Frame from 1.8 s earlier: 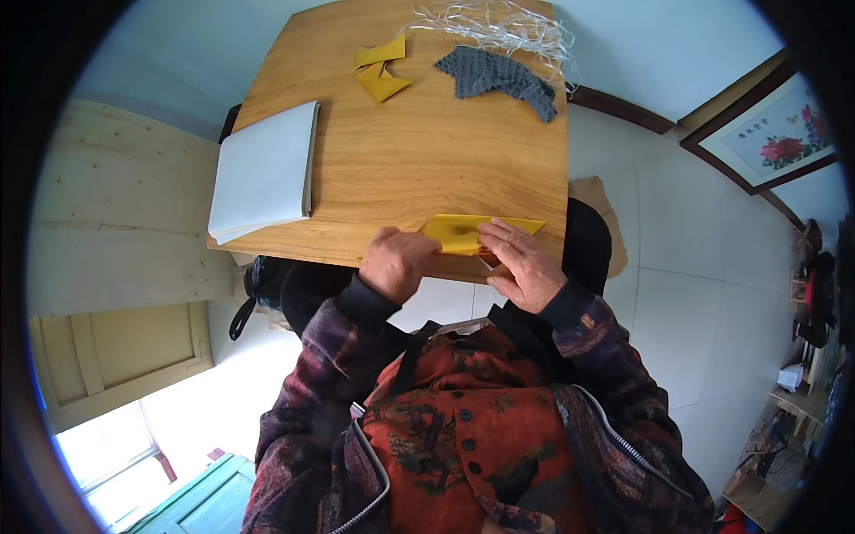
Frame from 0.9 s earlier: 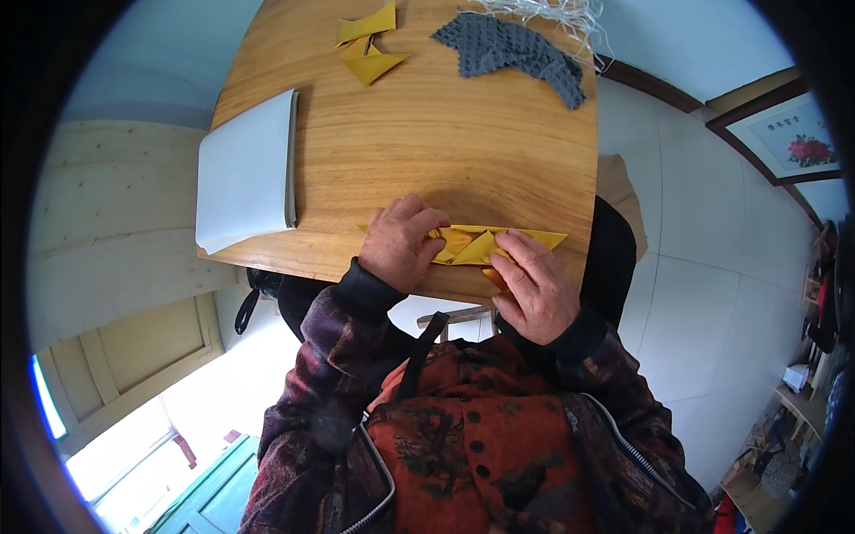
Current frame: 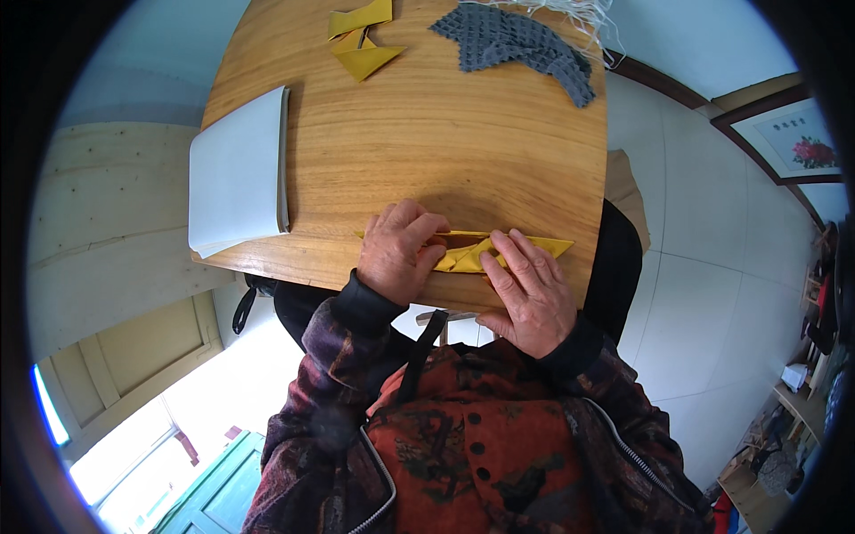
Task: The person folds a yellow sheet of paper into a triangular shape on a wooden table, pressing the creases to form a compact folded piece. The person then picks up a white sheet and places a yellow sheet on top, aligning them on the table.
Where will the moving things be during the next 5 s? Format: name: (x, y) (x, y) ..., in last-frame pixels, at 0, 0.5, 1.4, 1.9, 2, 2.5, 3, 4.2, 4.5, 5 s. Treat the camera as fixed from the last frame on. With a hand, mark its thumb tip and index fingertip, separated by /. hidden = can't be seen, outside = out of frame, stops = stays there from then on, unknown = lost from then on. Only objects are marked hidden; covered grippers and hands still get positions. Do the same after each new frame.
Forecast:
large folded yellow-gold paper: (466, 252) (466, 253) (467, 252) (467, 252) (467, 252) (467, 252) (466, 249) (478, 234) (470, 235) (469, 236)
left hand: (436, 250)/(442, 226) (436, 250)/(438, 228) (434, 252)/(435, 231) (436, 250)/(438, 231) (432, 251)/(434, 232) (433, 251)/(435, 232) (435, 247)/(436, 229) (456, 244)/(455, 230) (471, 278)/(454, 228) (477, 307)/(453, 229)
right hand: (482, 322)/(485, 256) (484, 323)/(486, 256) (484, 323)/(481, 262) (483, 321)/(483, 260) (483, 320)/(485, 260) (483, 322)/(483, 262) (484, 317)/(487, 256) (481, 294)/(487, 241) (482, 293)/(489, 242) (493, 301)/(487, 243)

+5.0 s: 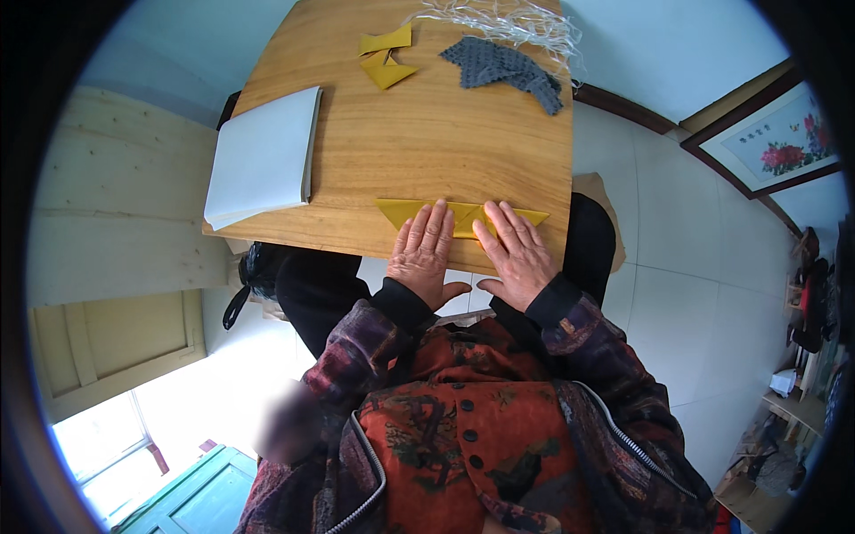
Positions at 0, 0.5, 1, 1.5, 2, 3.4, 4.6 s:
left hand: (467, 287)/(449, 212) (461, 281)/(470, 218) (461, 281)/(475, 223) (463, 277)/(475, 225) (459, 279)/(453, 218) (453, 231)/(465, 206) (470, 258)/(477, 215)
right hand: (481, 282)/(478, 223) (477, 241)/(492, 195) (510, 239)/(523, 196) (471, 257)/(472, 212) (466, 285)/(473, 214) (511, 249)/(516, 223) (510, 261)/(502, 255)

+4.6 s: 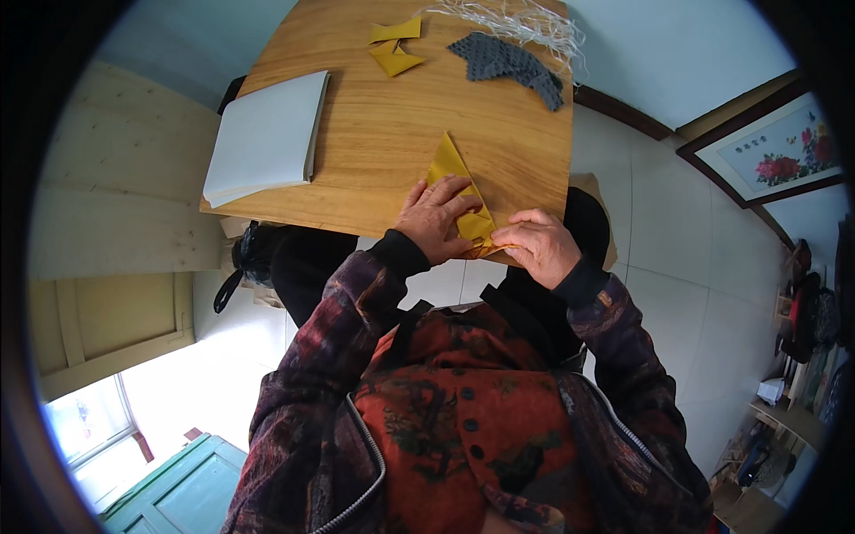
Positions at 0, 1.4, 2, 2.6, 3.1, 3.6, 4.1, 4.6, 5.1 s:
left hand: (467, 245)/(476, 203) (450, 243)/(474, 200) (450, 241)/(475, 207) (448, 242)/(476, 205) (452, 235)/(476, 202) (452, 232)/(476, 203) (453, 228)/(475, 203) (449, 228)/(476, 204) (446, 225)/(475, 208)
right hand: (507, 248)/(499, 241) (486, 217)/(497, 215) (484, 218)/(498, 217) (483, 217)/(496, 217) (489, 220)/(497, 218) (496, 222)/(499, 217) (495, 231)/(497, 219) (487, 261)/(493, 221) (488, 232)/(494, 242)

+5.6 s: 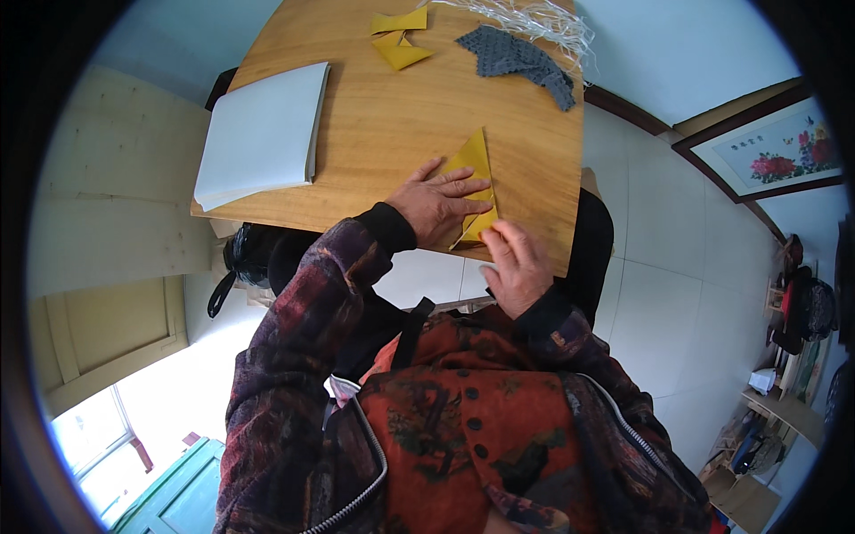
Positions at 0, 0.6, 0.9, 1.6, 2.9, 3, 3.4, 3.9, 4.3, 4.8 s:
right hand: (485, 268)/(487, 234) (481, 277)/(479, 235) (503, 238)/(516, 239) (497, 225)/(509, 232) (492, 226)/(505, 231) (492, 227)/(505, 229) (468, 285)/(468, 240) stops

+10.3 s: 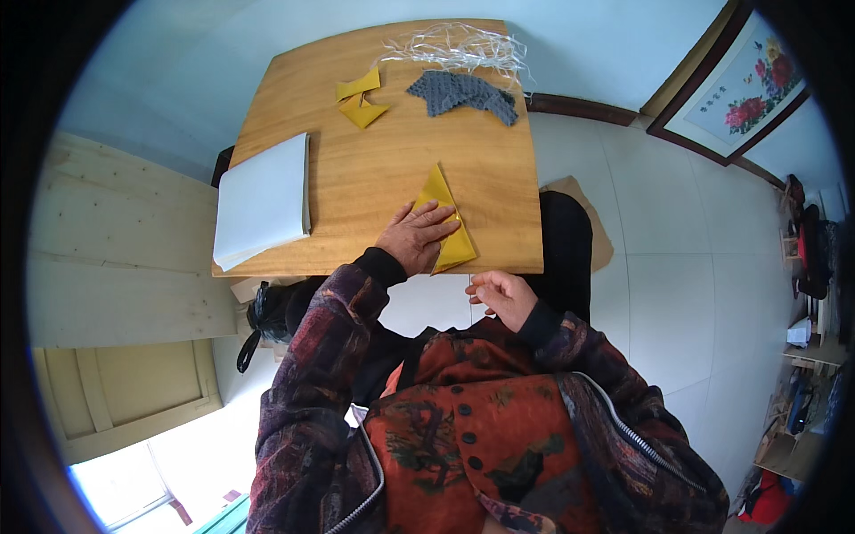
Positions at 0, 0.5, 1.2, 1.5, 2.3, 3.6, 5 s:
large folded yellow-gold paper: (444, 222) (448, 250) (402, 262) (406, 258) (457, 242) (470, 231) (449, 237)
left hand: (435, 246)/(455, 225) (422, 271)/(415, 233) (407, 254)/(417, 232) (418, 258)/(425, 235) (429, 289)/(420, 285) (427, 260)/(426, 265) (443, 243)/(445, 200)
right hand: (478, 288)/(472, 284) (479, 274)/(473, 284) (447, 289)/(441, 292) (441, 284)/(441, 288) (472, 270)/(458, 260) (468, 246)/(467, 243) (479, 261)/(459, 242)

